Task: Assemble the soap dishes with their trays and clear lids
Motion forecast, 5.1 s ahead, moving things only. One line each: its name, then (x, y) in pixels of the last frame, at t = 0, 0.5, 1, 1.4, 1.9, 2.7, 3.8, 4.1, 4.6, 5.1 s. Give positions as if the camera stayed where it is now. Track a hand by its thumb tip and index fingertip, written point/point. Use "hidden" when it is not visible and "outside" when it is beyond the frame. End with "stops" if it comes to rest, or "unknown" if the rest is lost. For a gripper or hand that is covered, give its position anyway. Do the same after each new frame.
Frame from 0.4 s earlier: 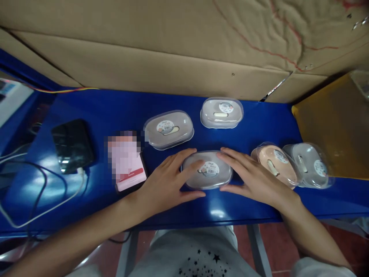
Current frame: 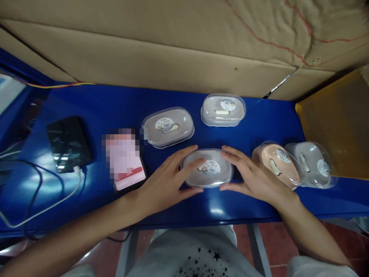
grey soap dish: (208, 168) (204, 163) (204, 162) (205, 162) (216, 142) (218, 134) stops
clear lid with sticker: (209, 167) (206, 161) (206, 161) (206, 159) (219, 139) (221, 131) stops
peach soap dish: (277, 165) (277, 165) (277, 165) (277, 165) (277, 165) (267, 159) (201, 171) (209, 171) (209, 174) (208, 171)
clear lid with sticker: (280, 160) (280, 160) (280, 160) (280, 160) (280, 160) (269, 157) (199, 173) (206, 169) (210, 168) (205, 169)
left hand: (199, 186)/(205, 161) (197, 180)/(204, 157) (195, 180)/(203, 155) (194, 178)/(204, 154) (192, 166)/(197, 143) (167, 137)/(166, 117) (191, 188)/(206, 159) (195, 186)/(206, 156) (195, 187)/(208, 164) (194, 184)/(204, 164)
right hand: (221, 188)/(218, 151) (217, 183)/(219, 148) (215, 179)/(208, 153) (213, 178)/(209, 151) (218, 160)/(235, 126) (259, 168)/(268, 152) (204, 192)/(193, 174) (222, 190)/(215, 172) (226, 188)/(218, 181) (224, 188)/(214, 180)

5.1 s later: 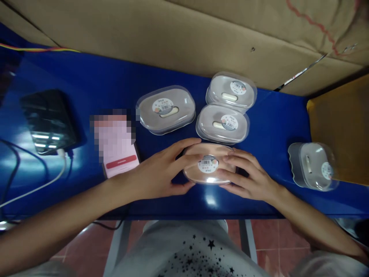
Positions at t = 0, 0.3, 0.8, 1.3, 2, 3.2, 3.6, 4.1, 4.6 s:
grey soap dish: (223, 125) (223, 125) (223, 125) (223, 125) (223, 125) (223, 125) (223, 125) (223, 125) (225, 145)
clear lid with sticker: (225, 123) (225, 123) (225, 123) (226, 121) (279, 118) (352, 136) stops
grey soap dish: (167, 111) (167, 111) (167, 111) (167, 111) (171, 111) (177, 132) (172, 131) (143, 97) (95, 99)
clear lid with sticker: (164, 106) (164, 106) (166, 105) (152, 82) (137, 89) (137, 89) (137, 89) hidden hidden
cream soap tray: hidden hidden hidden (171, 109) (174, 110) (182, 128) (157, 150) stops
grey soap dish: (231, 94) (231, 94) (231, 94) (231, 94) (231, 94) (231, 94) (218, 104) (264, 112) (304, 142)
clear lid with sticker: (235, 88) (235, 88) (235, 88) (235, 88) (235, 88) (252, 96) (288, 109) stops
peach soap dish: (209, 165) (211, 172) (211, 191) (211, 191) (211, 191) (211, 191) (211, 191) (211, 191) (218, 188)
clear lid with sticker: (208, 164) (212, 165) (279, 117) (269, 145) stops
cream soap tray: hidden (209, 171) (211, 194) stops
left hand: (192, 178)/(206, 158) (195, 189)/(209, 155) (168, 123)/(161, 96) (155, 98)/(148, 81) (177, 131)/(178, 116) (183, 141)/(186, 133) (175, 130)/(181, 125) (159, 111)/(168, 106) (206, 208)/(215, 196)
right hand: (223, 183)/(214, 175) (228, 187)/(223, 168) (275, 134)/(287, 121) (232, 147)/(233, 121) (276, 120)/(288, 106) (234, 103)/(230, 91) (220, 114)/(212, 105) (258, 117)/(251, 105) (228, 167)/(219, 150)

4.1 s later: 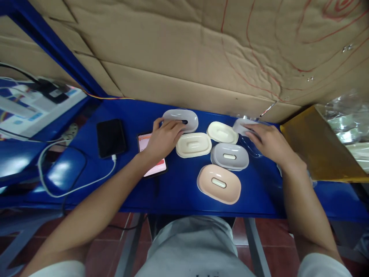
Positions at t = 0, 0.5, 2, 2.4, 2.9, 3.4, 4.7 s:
grey soap dish: (229, 157) (227, 153) (234, 131) (234, 131) (234, 131) (234, 131) (244, 126)
grey soap dish: (181, 121) (181, 118) (181, 118) (181, 118) (181, 118) (181, 118) (174, 113)
grey soap dish: (245, 127) (266, 145) stops
peach soap dish: (219, 184) (225, 184) (201, 128) stops
cream soap tray: (219, 182) (219, 182) (220, 183) (219, 182) (218, 169) (214, 153) (212, 154)
grey soap dish: (297, 170) (297, 170) (297, 170) (265, 175) (288, 144) stops
clear lid with sticker: (302, 170) (302, 170) (285, 165) (293, 174) stops
cream soap tray: (291, 169) (291, 169) (291, 169) (291, 169) (291, 169) (251, 171) (266, 174)
left hand: (182, 131)/(187, 128) (216, 203)/(222, 191) (211, 195)/(213, 189) (208, 194)/(209, 190) (210, 180)/(211, 179) (204, 161)/(213, 149) (170, 129)/(173, 122)
right hand: (245, 133)/(240, 126) (230, 169)/(222, 156) (286, 173)/(288, 163) (257, 189)/(258, 175) (285, 158)/(285, 148) (231, 191)/(226, 169) (250, 135)/(252, 131)

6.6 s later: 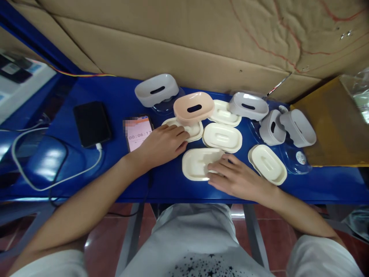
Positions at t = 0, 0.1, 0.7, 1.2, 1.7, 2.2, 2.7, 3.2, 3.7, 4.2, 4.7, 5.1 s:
grey soap dish: (248, 106) (248, 106) (251, 107) (225, 140) (202, 160) (205, 164) (209, 167) (211, 169) (211, 166) (211, 162) (208, 159) (209, 159)
clear lid with sticker: (257, 129) (257, 129) (257, 129) (257, 129) (257, 129) (257, 129) (250, 126) (248, 129) (250, 122) (213, 159) (209, 158) (209, 158)
cream soap tray: (202, 164) (200, 165) (202, 165) (207, 164) (204, 164) (201, 165) (206, 167) (208, 168) (209, 164) (210, 158) hidden hidden
left hand: (184, 140)/(185, 140) (186, 140)/(187, 139) (184, 131)/(187, 119) (198, 177)/(216, 152) (201, 177)/(211, 150) (200, 178)/(206, 154) (199, 190)/(212, 157) (197, 187)/(214, 158) (196, 181)/(215, 152) (205, 179)/(211, 135) (207, 183)/(213, 136) (206, 182)/(214, 137)
right hand: (211, 177)/(210, 177) (208, 181)/(207, 178) (245, 133)/(246, 115) (229, 155)/(220, 143) (210, 181)/(200, 178) (241, 142)/(234, 131) (246, 135)/(247, 121) (243, 136)/(250, 120) (241, 136)/(251, 113) (218, 176)/(213, 149) (212, 176)/(205, 149) (212, 175)/(204, 148)

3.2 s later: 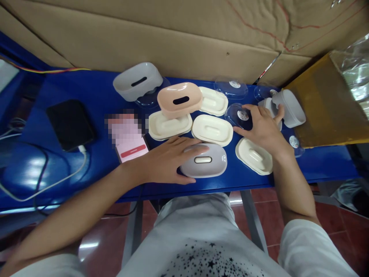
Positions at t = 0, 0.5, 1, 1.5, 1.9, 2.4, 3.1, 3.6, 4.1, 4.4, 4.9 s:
grey soap dish: (204, 160) (204, 157) (204, 153) (199, 151) (200, 150) (200, 152) (203, 154) (205, 155) (248, 110) (244, 110) (246, 112)
cream soap tray: (170, 125) (170, 125) (170, 125) (170, 125) (170, 125) (170, 125) (170, 125) (176, 120) (177, 121) (166, 120) (165, 120)
peach soap dish: (180, 99) (180, 99) (180, 99) (180, 99) (180, 99) (180, 99) (180, 99) (180, 99) (180, 99) (185, 112) (193, 116)
clear lid with sticker: (240, 116) (240, 108) (204, 149) (199, 149) (200, 149) (201, 149) (204, 152) (207, 153) (250, 104) (246, 105) (246, 106)
cream soap tray: (202, 160) (203, 156) (203, 150) hidden hidden hidden hidden hidden (251, 112) (246, 113) (244, 114)
left hand: (193, 180)/(207, 150) (191, 173)/(208, 143) (200, 171)/(202, 126) (202, 175)/(204, 127) (200, 174)/(204, 127) (199, 170)/(206, 131) (195, 158)/(204, 132) (179, 128)/(182, 114) (178, 129)/(183, 108) (179, 127)/(182, 121) (183, 130)/(185, 127)
right hand: (235, 125)/(242, 107) (233, 124)/(242, 100) (211, 167)/(204, 140) (206, 167)/(196, 141) (206, 167)/(195, 140) (206, 168)/(196, 139) (210, 170)/(198, 146) (213, 170)/(200, 144) (243, 121)/(256, 94) (238, 120)/(251, 93) (222, 141)/(211, 138)

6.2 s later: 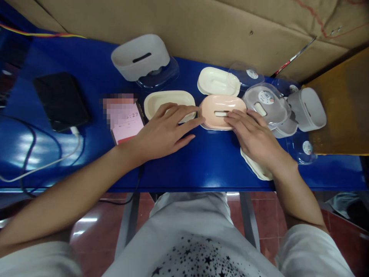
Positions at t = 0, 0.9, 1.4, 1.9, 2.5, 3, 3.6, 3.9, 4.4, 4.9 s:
cream soap tray: (221, 114) (213, 132) (211, 142) (211, 142) (211, 142) (209, 148) (226, 119) stops
cream soap tray: (169, 105) (169, 105) (169, 105) (169, 105) (169, 105) (169, 105) (169, 105) (173, 108) (193, 139) (184, 118)
peach soap dish: (223, 112) (214, 132) (213, 139) (212, 142) (212, 146) (211, 149) (226, 118) (228, 116) stops
clear lid with sticker: (304, 148) (304, 148) (304, 148) (304, 148) (298, 160) (216, 149) (229, 116) (233, 114) stops
cream soap tray: (256, 167) (256, 167) (256, 167) (256, 167) (256, 167) (256, 167) (256, 158) (256, 153) (231, 164) (229, 156)
left hand: (191, 133)/(205, 121) (196, 147)/(203, 139) (199, 155)/(201, 150) (199, 154)/(200, 152) (195, 158)/(215, 127) (196, 161)/(214, 120) (198, 144)/(219, 130) (182, 124)/(192, 115) (192, 150)/(203, 142) (201, 167)/(208, 162)
right hand: (239, 132)/(220, 120) (224, 148)/(213, 139) (263, 139)/(261, 139) (308, 149)/(344, 131) (285, 175)/(304, 155) (217, 172)/(207, 155) (231, 141)/(231, 113) (250, 163)/(253, 145) (233, 183)/(224, 172) (273, 137)/(288, 121)

